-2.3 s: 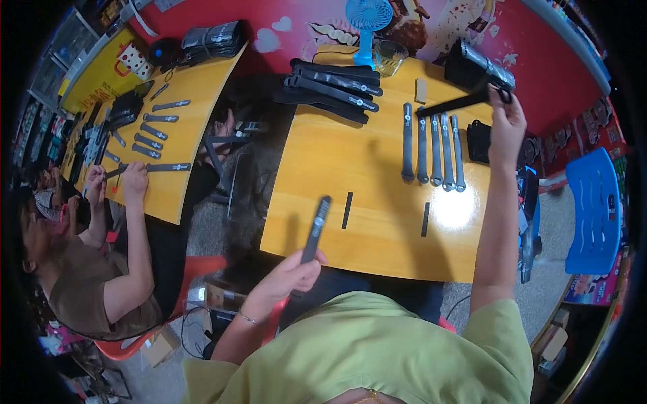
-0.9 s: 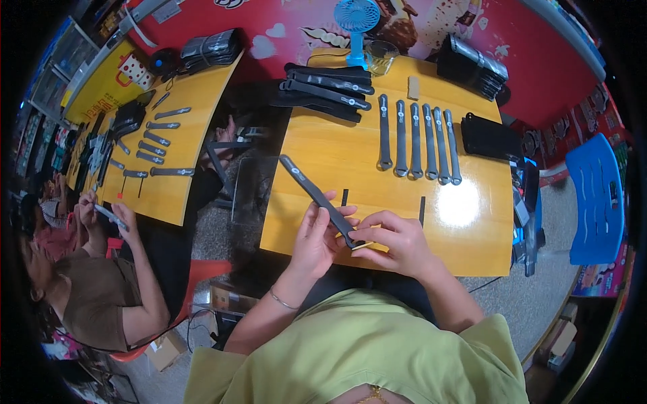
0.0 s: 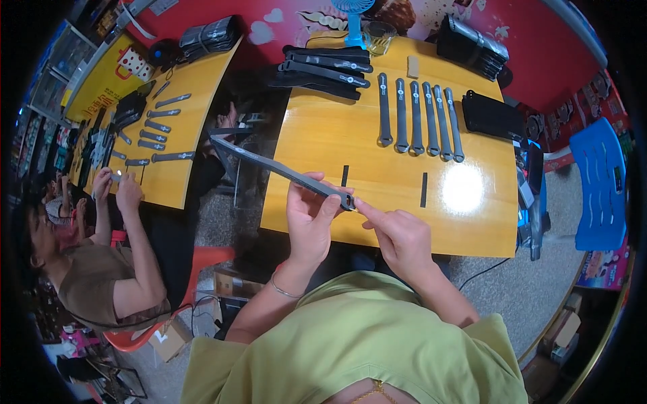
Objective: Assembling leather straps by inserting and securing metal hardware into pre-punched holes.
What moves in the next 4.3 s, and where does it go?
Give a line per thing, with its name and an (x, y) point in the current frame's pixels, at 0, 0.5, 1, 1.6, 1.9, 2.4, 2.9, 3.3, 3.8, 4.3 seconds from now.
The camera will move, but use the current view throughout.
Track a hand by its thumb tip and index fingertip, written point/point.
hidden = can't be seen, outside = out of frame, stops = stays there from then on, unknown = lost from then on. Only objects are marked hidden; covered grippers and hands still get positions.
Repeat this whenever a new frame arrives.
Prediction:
gray strap with white logo: (286, 173) (278, 180) (277, 181) (275, 182) (277, 216) (297, 238) (294, 160) (298, 159) (300, 155) (305, 152)
thin wooden stick: (357, 207) (359, 203) (358, 202) (358, 201) (358, 201) (354, 201) (349, 196) (350, 190) (347, 194) (358, 200)
right hand: (382, 222)/(363, 201) (386, 218)/(367, 198) (380, 221)/(365, 200) (382, 218)/(367, 198) (376, 215)/(366, 193) (365, 212)/(362, 183) (361, 203)/(358, 191) (364, 201)/(360, 189) (364, 208)/(357, 196) (364, 208)/(355, 199)

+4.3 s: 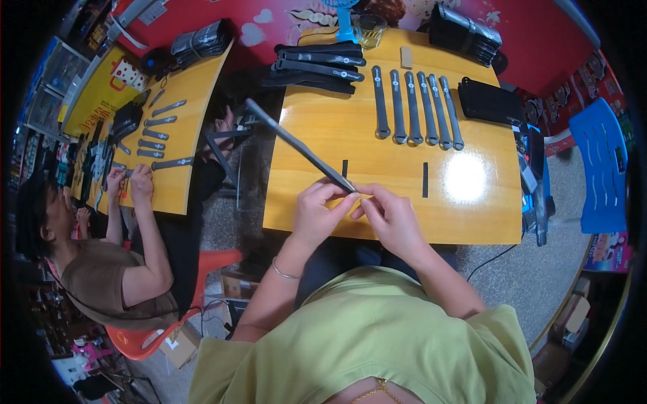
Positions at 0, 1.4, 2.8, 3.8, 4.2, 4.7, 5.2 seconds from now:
gray strap with white logo: (302, 149) (295, 168) (308, 155) (299, 186) (342, 147) (302, 143) (297, 146)
gray strap with white logo: hidden hidden hidden hidden (320, 230) (267, 207) (285, 184)
thin wooden stick: (359, 194) (347, 190) (374, 199) (321, 227) (313, 189) (306, 156) (309, 158)
left hand: (357, 196)/(352, 191) (352, 194)/(355, 196) (351, 207)/(354, 215) (315, 202)/(325, 190) (321, 249)/(333, 247) (264, 231)/(296, 234) (290, 220)/(313, 194)
right hand: (365, 202)/(355, 193) (366, 198)/(364, 191) (359, 206)/(356, 199) (325, 226)/(314, 211) (356, 119)/(360, 128) (317, 153)/(309, 144) (315, 161)/(307, 149)

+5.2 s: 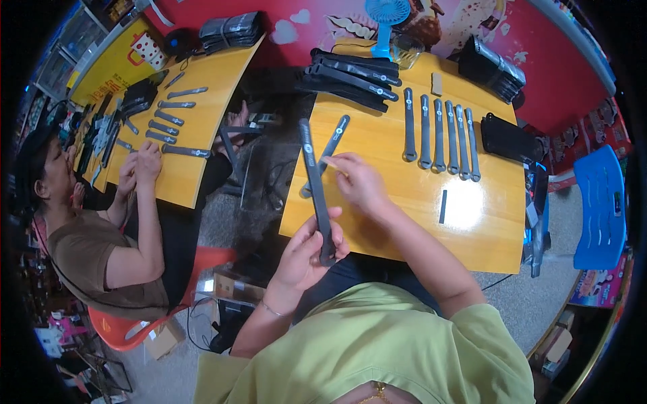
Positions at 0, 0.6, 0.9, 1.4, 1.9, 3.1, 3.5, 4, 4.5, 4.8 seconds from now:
gray strap with white logo: (317, 194) (327, 176) (318, 181) (314, 188) (307, 224) (320, 245) (315, 248) (323, 250) (310, 214) (325, 186)
thin wooden stick: (335, 169) (385, 227) (385, 228) (386, 225) (384, 232) (376, 219) (371, 220) (373, 215) (374, 218) (374, 220)
left hand: (320, 232)/(342, 207) (365, 209)/(366, 190) (372, 209)/(368, 190) (377, 213)/(369, 196) (377, 219)/(368, 204) (375, 223)/(352, 198) (368, 220)/(372, 227) (373, 219)/(379, 217) (366, 217)/(359, 233) (380, 223)/(375, 222)
right hand: (341, 173)/(333, 159) (404, 237)/(394, 216) (405, 240)/(396, 219) (409, 239)/(398, 219) (396, 238)/(389, 233) (386, 227)/(387, 221) (385, 228)/(387, 214) (393, 220)/(386, 205) (386, 233)/(378, 217) (388, 231)/(383, 217)

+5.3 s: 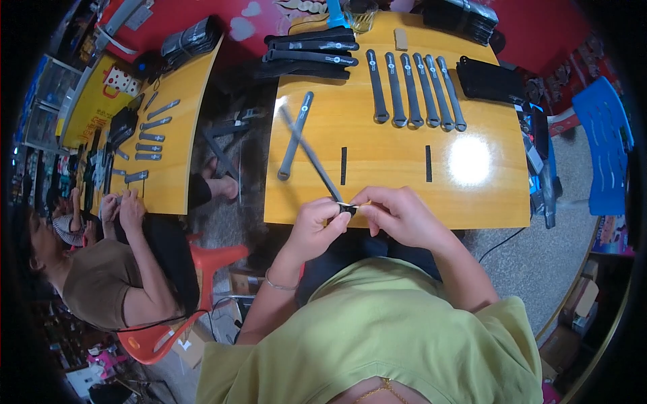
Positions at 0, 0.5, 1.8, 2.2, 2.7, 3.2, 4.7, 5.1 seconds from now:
gray strap with white logo: (314, 162) (325, 151) (353, 192) (353, 181) (368, 174) (434, 86) (319, 147) (314, 157)
gray strap with white logo: hidden hidden hidden hidden hidden (361, 200) (317, 194) (319, 183)
thin wooden stick: (359, 205) (375, 202) hidden hidden (360, 212) hidden (320, 158) (298, 129)
left hand: (348, 212)/(343, 221) (349, 204)/(354, 216) (374, 224)/(369, 227) (363, 213)/(365, 201) (360, 211)/(371, 211) (336, 240)/(343, 240) (306, 186)/(303, 187) (308, 186)/(307, 179)
right hand: (368, 207)/(361, 203) (356, 217)/(350, 196) (383, 187)/(379, 190) (357, 244)/(352, 225) (364, 207)/(357, 204) (464, 42)/(464, 45) (337, 153)/(320, 150) (315, 124)/(304, 121)

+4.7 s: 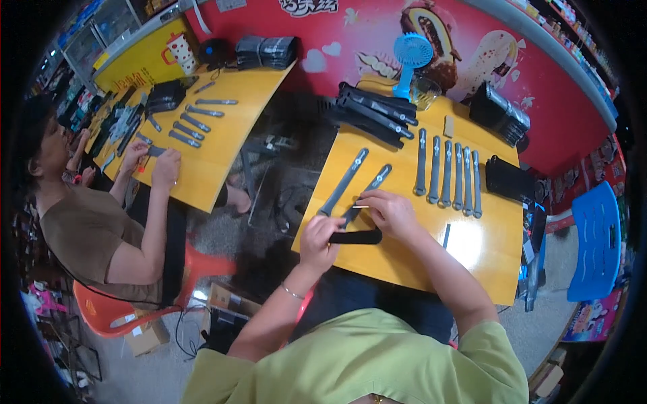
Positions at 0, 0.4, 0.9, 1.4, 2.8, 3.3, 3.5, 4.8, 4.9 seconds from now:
gray strap with white logo: (365, 198) (358, 205) (359, 185) (361, 180) stops
gray strap with white logo: (352, 237) (354, 229) (351, 222) (331, 214) (314, 210) (307, 210) (306, 209) (313, 212) (312, 211)
thin wooden stick: (361, 207) (346, 175) (360, 187) hidden hidden (480, 268) (476, 271) (463, 255) (464, 254)
left hand: (345, 228)/(341, 227) (343, 228)/(345, 222) (339, 225)/(340, 217) (332, 215)/(329, 215) (324, 215)/(325, 219) (320, 213)/(317, 217) stops
right hand: (377, 207)/(364, 200) (363, 177)/(354, 170) (376, 191)/(369, 181) (540, 175)/(541, 137) (494, 305)/(498, 303) (481, 265)/(478, 259) (475, 266)/(473, 260) stops

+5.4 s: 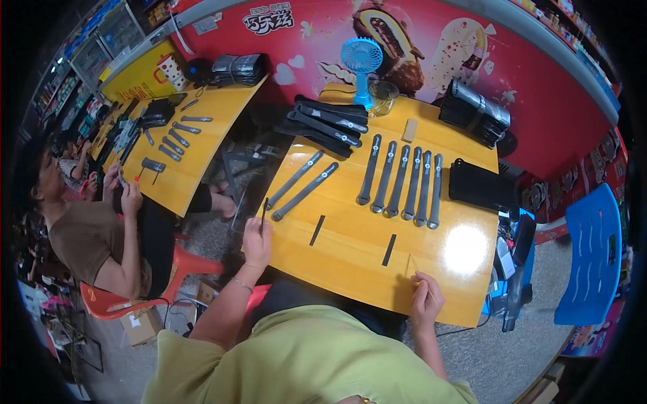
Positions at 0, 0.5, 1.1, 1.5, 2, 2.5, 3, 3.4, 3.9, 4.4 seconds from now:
gray strap with white logo: (264, 216) (257, 220) (254, 218) (254, 216) (253, 221) (271, 220) (328, 191) (306, 173) (304, 186) (312, 194)
thin wooden stick: (416, 268) (436, 283) (434, 271) (442, 264) (452, 256) (451, 253) (450, 250) (426, 244) (353, 249) (346, 253)
left hand: (269, 221)/(268, 225) (268, 222)/(269, 227) (266, 222)/(270, 231) (266, 223)/(271, 231) (266, 223)/(271, 233) (275, 221)/(278, 226) (306, 208)/(311, 196) (306, 195)/(321, 197) (305, 192)/(325, 194) (327, 215)/(341, 211)
right hand: (426, 278)/(420, 275) (440, 282)/(433, 274) (445, 281)/(437, 278) (440, 263)/(433, 263) (433, 260)/(427, 253) (343, 253)/(330, 237) (430, 262)/(424, 252) (433, 258)/(430, 247) (358, 257)/(353, 245) (341, 254)/(344, 241)

